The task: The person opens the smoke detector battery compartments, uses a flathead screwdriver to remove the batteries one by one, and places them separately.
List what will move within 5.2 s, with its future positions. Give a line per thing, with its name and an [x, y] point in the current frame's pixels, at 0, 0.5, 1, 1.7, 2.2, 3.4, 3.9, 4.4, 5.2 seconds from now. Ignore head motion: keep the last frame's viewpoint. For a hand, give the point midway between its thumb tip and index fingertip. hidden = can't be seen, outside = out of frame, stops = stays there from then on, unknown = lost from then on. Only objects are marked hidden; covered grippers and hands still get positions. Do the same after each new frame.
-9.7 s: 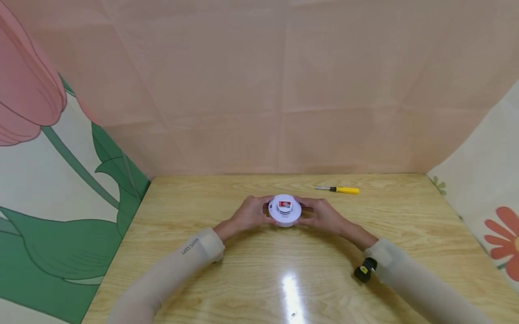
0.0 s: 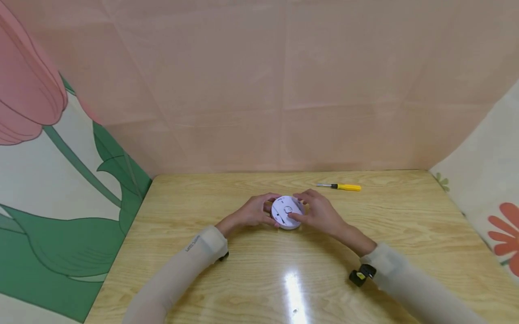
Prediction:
white battery cover plate: [289, 211] [288, 210] [289, 210] [288, 210] [288, 209] [307, 200] [322, 201] [337, 205] [357, 206]
right hand: [301, 207] [298, 210] [296, 212] [296, 212] [296, 211] [317, 203] [332, 203] [347, 207] [366, 210]

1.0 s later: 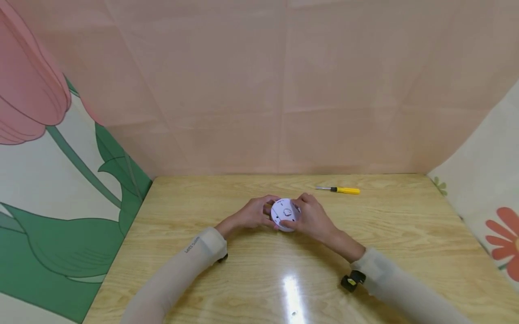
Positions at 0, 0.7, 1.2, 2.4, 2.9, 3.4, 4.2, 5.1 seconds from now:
white battery cover plate: [288, 212] [287, 212] [287, 211] [306, 202] [321, 204] [335, 208] [355, 209] [364, 210]
right hand: [295, 214] [295, 214] [295, 213] [316, 205] [331, 206] [346, 210] [364, 212] [373, 213]

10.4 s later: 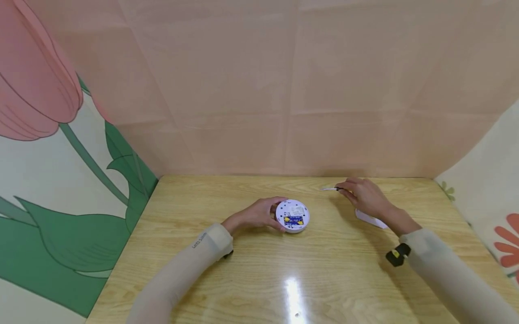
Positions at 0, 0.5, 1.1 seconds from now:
yellow-handled flathead screwdriver: [338, 189] [334, 191] [328, 195]
right hand: [348, 190] [344, 192] [339, 197]

